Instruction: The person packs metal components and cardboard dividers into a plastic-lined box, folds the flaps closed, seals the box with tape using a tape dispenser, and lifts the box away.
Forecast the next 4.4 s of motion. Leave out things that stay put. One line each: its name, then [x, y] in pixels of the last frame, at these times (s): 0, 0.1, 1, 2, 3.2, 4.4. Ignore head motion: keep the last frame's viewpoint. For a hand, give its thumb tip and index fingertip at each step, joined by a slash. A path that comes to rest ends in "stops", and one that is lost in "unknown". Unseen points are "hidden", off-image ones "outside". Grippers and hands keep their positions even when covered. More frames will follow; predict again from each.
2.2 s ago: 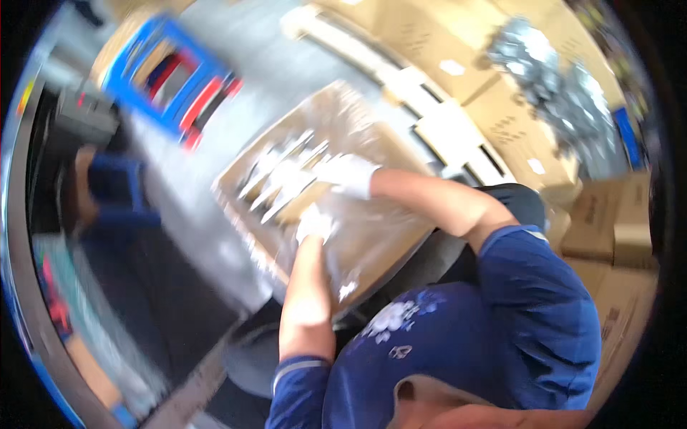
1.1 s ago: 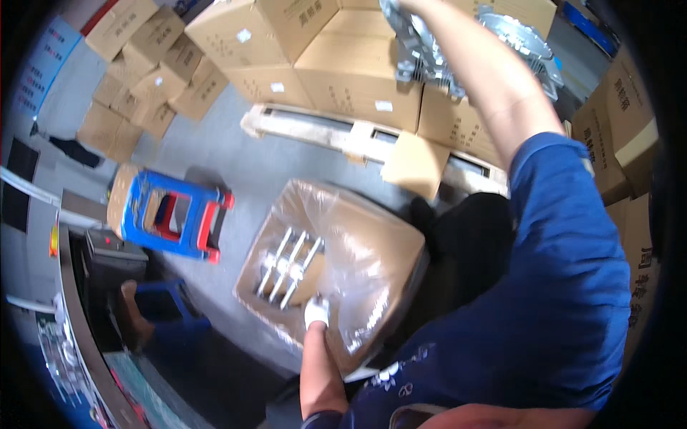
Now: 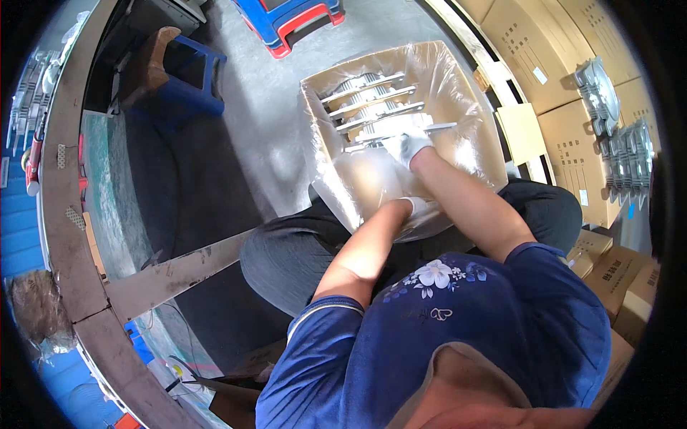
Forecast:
finned cast metal housing: [395, 132] [392, 132] [380, 133] [384, 138] [378, 124] [376, 125]
left hand: [424, 208]/[421, 201] [432, 208]/[428, 201] [374, 134]/[383, 134] [382, 136]/[376, 124] [363, 133]/[373, 128] [360, 158]/[364, 156]
right hand: [386, 134]/[381, 128] [384, 135]/[379, 130] [395, 150]/[389, 141] [389, 94]/[388, 94] [501, 135]/[517, 124] [506, 120]/[516, 119]

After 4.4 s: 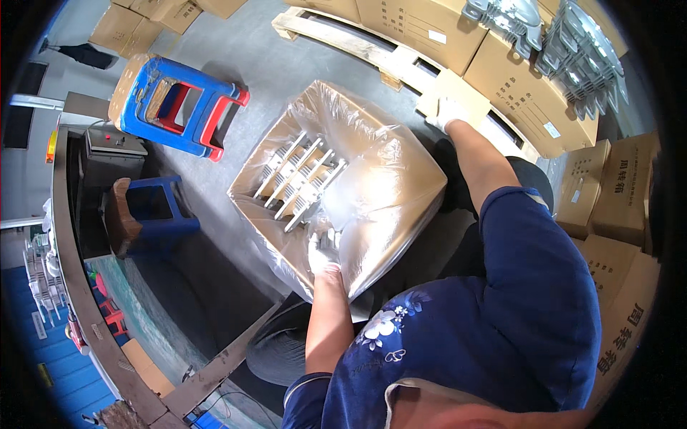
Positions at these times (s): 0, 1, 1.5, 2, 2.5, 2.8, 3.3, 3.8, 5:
finned cast metal housing: [509, 13] [509, 13] [509, 13] [509, 13] [509, 13] [509, 13] [509, 13] [505, 1] [279, 208]
brown cardboard divider: [453, 102] [377, 153] [334, 184] [344, 215] [319, 216] [314, 213] [320, 207] stops
left hand: [314, 233]/[318, 228] [370, 236]/[365, 226] [402, 249]/[395, 235] [410, 256]/[408, 236] [364, 212]/[365, 211] [338, 220]/[332, 211] [340, 217]/[339, 214] [342, 220]/[338, 217] [402, 223]/[398, 215]
right hand: [422, 116]/[436, 103] [378, 56]/[369, 44] [322, 210]/[322, 209] [365, 207]/[360, 205] [331, 199]/[330, 197] [342, 183]/[336, 185] [382, 90]/[375, 84] outside [287, 198]/[283, 192]

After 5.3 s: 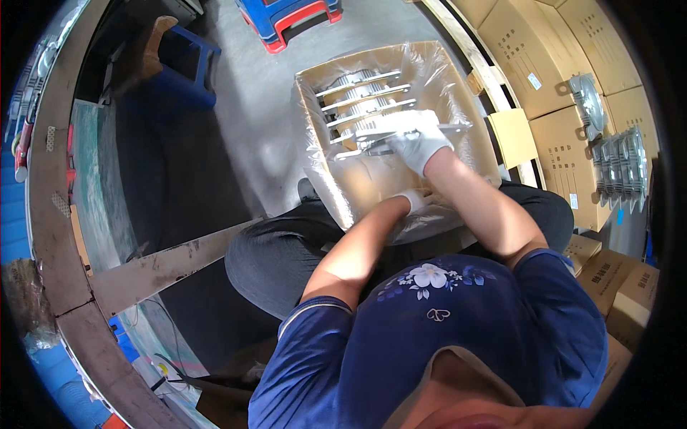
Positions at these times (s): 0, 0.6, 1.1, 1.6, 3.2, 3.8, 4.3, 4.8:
finned cast metal housing: [397, 132] [382, 143] stops
brown cardboard divider: [513, 136] [513, 136] [513, 136] [520, 130] [379, 169] [388, 152] [397, 143] [394, 155]
left hand: [436, 200]/[433, 192] [411, 196]/[417, 201] [400, 158]/[395, 156] [444, 206]/[438, 204] [402, 192]/[395, 185] [387, 174]/[383, 168] [403, 163]/[395, 161] [385, 163]/[380, 158]
right hand: [400, 139]/[392, 132] [365, 149]/[358, 147] [499, 89]/[491, 89] [504, 134]/[516, 126] [379, 171]/[376, 168] [426, 189]/[418, 185] [421, 191]/[419, 188] [570, 71]/[578, 74]

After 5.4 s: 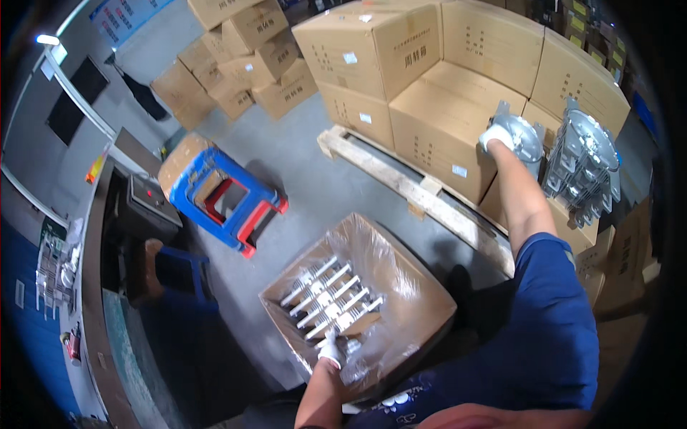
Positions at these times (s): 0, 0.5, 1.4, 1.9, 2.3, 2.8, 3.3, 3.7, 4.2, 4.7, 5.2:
finned cast metal housing: [516, 139] [456, 132] [328, 331] [341, 361] [346, 344] [339, 345] [355, 329] [358, 330] [352, 334] [348, 333] [355, 333]
brown cardboard divider: [362, 325] [355, 318] [346, 327] stops
brown cardboard divider sheets: hidden hidden hidden hidden hidden hidden hidden hidden hidden [464, 224] [462, 203]
left hand: [333, 325]/[345, 327] [328, 320]/[342, 317] [382, 324]/[382, 317] [386, 329]/[377, 323] [369, 327]/[358, 322] [379, 330]/[373, 325] [379, 336]/[374, 331] [388, 338]/[384, 332] [353, 331]/[358, 323] [348, 330]/[350, 323] [339, 334]/[348, 330]
right hand: [484, 131]/[492, 122] [475, 114]/[467, 113] [353, 301]/[337, 303] [372, 336]/[357, 334] [387, 320]/[370, 319] [368, 319]/[356, 319] [357, 324]/[351, 324] [343, 334]/[339, 333] [358, 315]/[357, 307] [350, 318]/[350, 309] [468, 201]/[475, 204]

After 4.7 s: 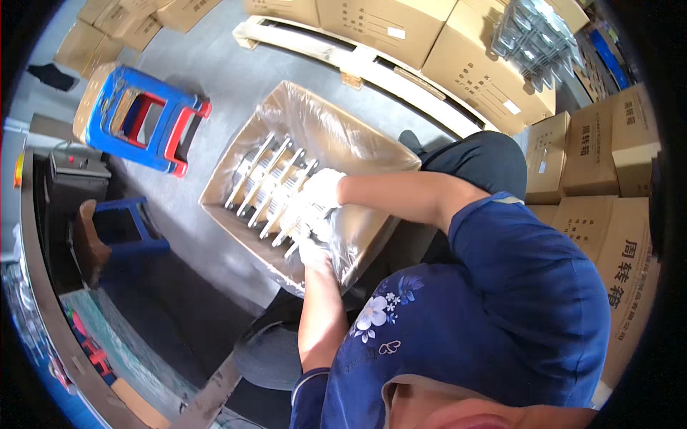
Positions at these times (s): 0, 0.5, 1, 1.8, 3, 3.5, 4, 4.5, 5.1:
finned cast metal housing: [309, 222] [316, 222] [312, 227] hidden [328, 208] stops
brown cardboard divider sheets: [419, 84] [411, 70] [409, 78] [347, 88] [309, 132] [296, 156] stops
brown cardboard divider: hidden hidden hidden [336, 104] [253, 215] [279, 208] [286, 190] [296, 179] [326, 230]
brown cardboard divider: hidden hidden hidden [335, 108] [252, 220] [277, 214] [262, 222] [214, 189] [259, 188]
left hand: [308, 222]/[308, 213] [300, 228]/[307, 221] [297, 231]/[307, 231] [310, 96]/[321, 85] [258, 241]/[254, 234] [282, 229]/[278, 221] [257, 227]/[267, 212] [225, 204]/[229, 202] [385, 251]/[369, 238]
right hand: [308, 202]/[305, 193] [417, 69]/[425, 75] [426, 85]/[425, 85] [375, 82]/[360, 76] [318, 125]/[319, 124] [286, 146]/[287, 123] [289, 167]/[292, 180] [310, 148]/[308, 146] [334, 218]/[328, 219]

